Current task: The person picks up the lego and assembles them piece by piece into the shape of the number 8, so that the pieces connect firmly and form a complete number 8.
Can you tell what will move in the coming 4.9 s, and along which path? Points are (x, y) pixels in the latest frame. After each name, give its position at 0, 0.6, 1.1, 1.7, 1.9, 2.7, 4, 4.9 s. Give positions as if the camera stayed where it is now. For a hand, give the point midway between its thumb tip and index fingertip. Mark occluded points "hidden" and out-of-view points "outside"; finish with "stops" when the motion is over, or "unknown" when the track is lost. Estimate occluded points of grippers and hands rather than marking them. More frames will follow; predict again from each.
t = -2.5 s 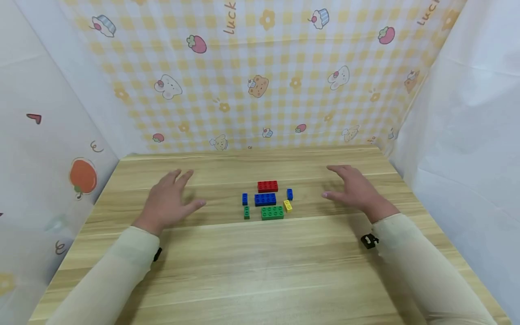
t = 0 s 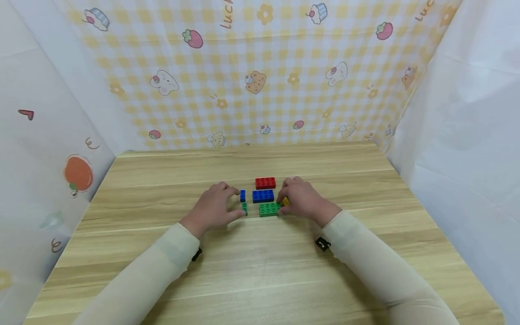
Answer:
small green lego brick: (245, 209) (245, 207) (245, 208) (248, 206) (250, 206) (254, 204) (260, 203) (263, 204)
left hand: (239, 205) (241, 210) (241, 211) (244, 210) (246, 209) (251, 207) (257, 207) (259, 209)

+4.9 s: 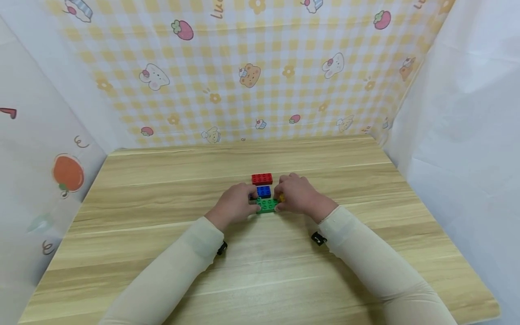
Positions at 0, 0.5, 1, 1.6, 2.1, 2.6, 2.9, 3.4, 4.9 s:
right hand: (273, 207) (276, 201) (279, 200) (280, 201) (279, 199) (276, 201) (275, 202) (273, 202) (269, 192)

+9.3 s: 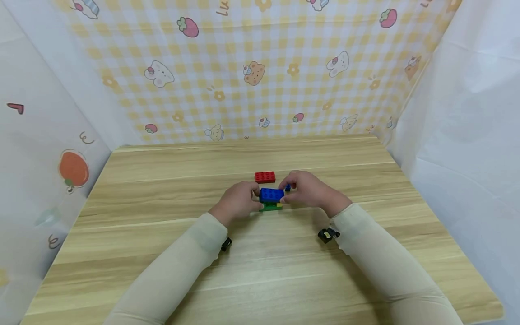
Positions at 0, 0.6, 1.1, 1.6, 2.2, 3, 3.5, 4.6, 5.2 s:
left hand: (258, 204) (260, 196) (259, 197) (258, 198) (257, 199) (257, 198) (242, 186) (238, 190) (244, 187)

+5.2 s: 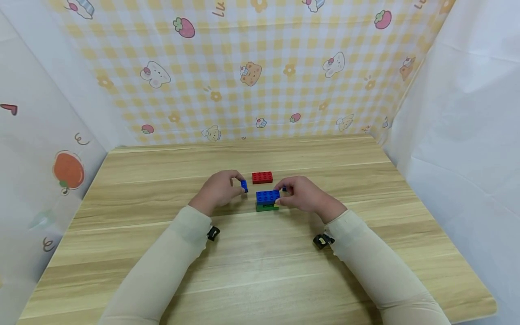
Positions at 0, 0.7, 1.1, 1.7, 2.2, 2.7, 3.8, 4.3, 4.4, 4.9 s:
small blue lego brick: (244, 186) (251, 187) (256, 191) stops
left hand: (241, 187) (248, 187) (254, 192) (256, 195) stops
right hand: (272, 198) (272, 198) (272, 198) (272, 197) (272, 198) (276, 183) (282, 187) stops

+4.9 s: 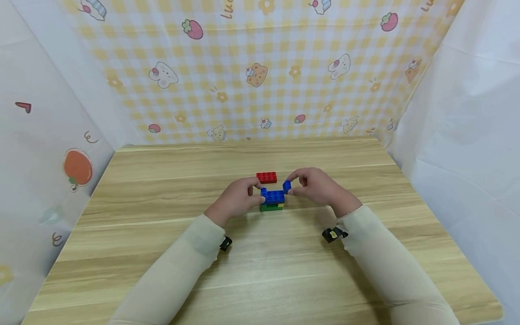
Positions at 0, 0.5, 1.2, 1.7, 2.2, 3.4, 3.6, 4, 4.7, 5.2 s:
large red lego brick: (266, 178) (266, 178) (266, 178) (266, 178) (266, 178) (266, 178) (266, 178) (266, 177) (273, 172) (276, 172)
right hand: (284, 189) (280, 194) (278, 194) (278, 194) (278, 194) (270, 174) (269, 176) (269, 179) (276, 173) (279, 172)

